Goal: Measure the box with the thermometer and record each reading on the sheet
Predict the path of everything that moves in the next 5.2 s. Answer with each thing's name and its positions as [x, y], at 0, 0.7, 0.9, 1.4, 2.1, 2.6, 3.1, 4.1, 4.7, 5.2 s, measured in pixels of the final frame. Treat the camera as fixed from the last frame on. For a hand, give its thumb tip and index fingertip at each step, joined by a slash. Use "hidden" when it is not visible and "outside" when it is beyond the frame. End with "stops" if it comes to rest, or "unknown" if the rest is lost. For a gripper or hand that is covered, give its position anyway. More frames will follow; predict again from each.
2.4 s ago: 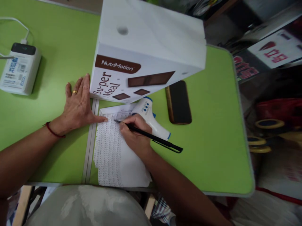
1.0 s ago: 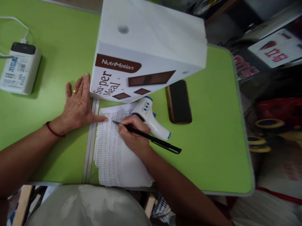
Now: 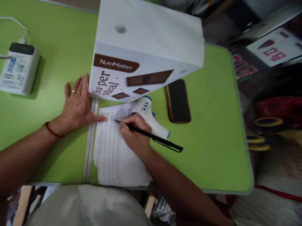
white and blue infrared thermometer: [150, 118] [150, 118] [150, 118] [150, 118] [150, 118] [150, 118] [150, 118] [150, 118] [150, 118] [141, 111]
black pen: [148, 134] [148, 135] [149, 135] [148, 133] [145, 135] [145, 135] [147, 135] [149, 136] [125, 137] [121, 140]
white NutriMotion Super Meal box: [143, 53] [143, 53] [143, 53] [143, 53] [143, 53] [143, 53] [143, 53] [143, 53] [143, 53] [136, 57]
right hand: [122, 124]/[123, 127] [122, 124]/[123, 128] [122, 123]/[123, 127] [121, 124]/[120, 122] [118, 125]/[119, 129] [119, 125]/[120, 128] [120, 125]/[121, 128] [123, 125]/[123, 128] [123, 125]/[113, 119] [139, 121]/[143, 110]

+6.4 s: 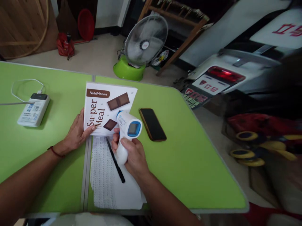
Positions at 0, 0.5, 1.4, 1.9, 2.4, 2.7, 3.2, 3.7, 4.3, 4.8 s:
white and blue infrared thermometer: [126, 133] [125, 132] [124, 132] [119, 135] [124, 141] [134, 140] [138, 147] stops
black pen: [116, 161] [116, 161] [116, 161] [116, 161] [116, 161] [116, 161] [116, 161] [123, 159] [137, 146] [135, 150]
white NutriMotion Super Meal box: [109, 108] [109, 108] [106, 108] [105, 108] [114, 111] [115, 113] stops
right hand: [119, 138]/[115, 132] [117, 137]/[114, 134] [116, 138]/[115, 138] [111, 144]/[113, 142] [124, 149]/[124, 138] [129, 145]/[135, 141] [115, 147]/[117, 143] [118, 147]/[112, 139] [115, 143]/[116, 141] [114, 145]/[115, 146]

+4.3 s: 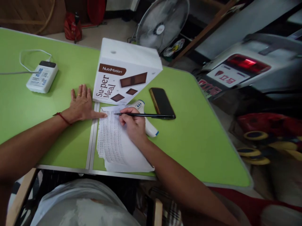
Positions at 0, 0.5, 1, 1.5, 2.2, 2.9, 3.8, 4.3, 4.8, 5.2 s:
black pen: [144, 115] [142, 119] [139, 118] [138, 119] [140, 119] stops
right hand: [121, 114]/[121, 113] [119, 117]/[120, 117] [118, 116]/[120, 118] [118, 117]/[120, 120] stops

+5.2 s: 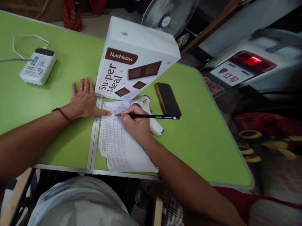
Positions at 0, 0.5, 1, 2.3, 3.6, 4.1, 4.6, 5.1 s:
white and blue infrared thermometer: [149, 114] [149, 114] [149, 114] [149, 114] [149, 114] [149, 114] [142, 105] [184, 87]
black pen: [147, 116] [149, 116] [149, 116] [146, 117] [149, 117] [139, 127] [125, 126] [125, 126]
white NutriMotion Super Meal box: [134, 59] [134, 59] [134, 59] [134, 59] [134, 59] [134, 59] [130, 61] [124, 52]
left hand: [114, 114]/[94, 80] [113, 114]/[92, 81] [113, 114]/[94, 81] [113, 113]/[93, 81] [114, 113]/[94, 81] [113, 112]/[93, 82] [109, 92]/[105, 71] [108, 78]/[102, 71]
right hand: [123, 114]/[124, 117] [125, 114]/[126, 117] [125, 115]/[126, 118] [122, 116]/[124, 119] [124, 115]/[126, 118] [124, 114]/[119, 114] [137, 112]/[141, 105] [158, 100]/[160, 95]

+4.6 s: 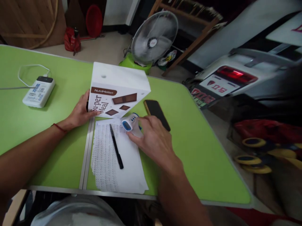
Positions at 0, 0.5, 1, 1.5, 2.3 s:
white and blue infrared thermometer: [132, 124] [163, 112] [124, 125] [121, 124] [119, 123]
white NutriMotion Super Meal box: [117, 90] [109, 89] [114, 92] stops
left hand: [101, 113]/[98, 94] [99, 104]/[95, 96] [98, 109]/[98, 101] [100, 112]/[99, 100] [100, 112]/[100, 100]
right hand: [129, 130]/[132, 123] [144, 122]/[146, 116] [115, 132]/[113, 131] [112, 133]/[111, 134] [111, 132]/[110, 135]

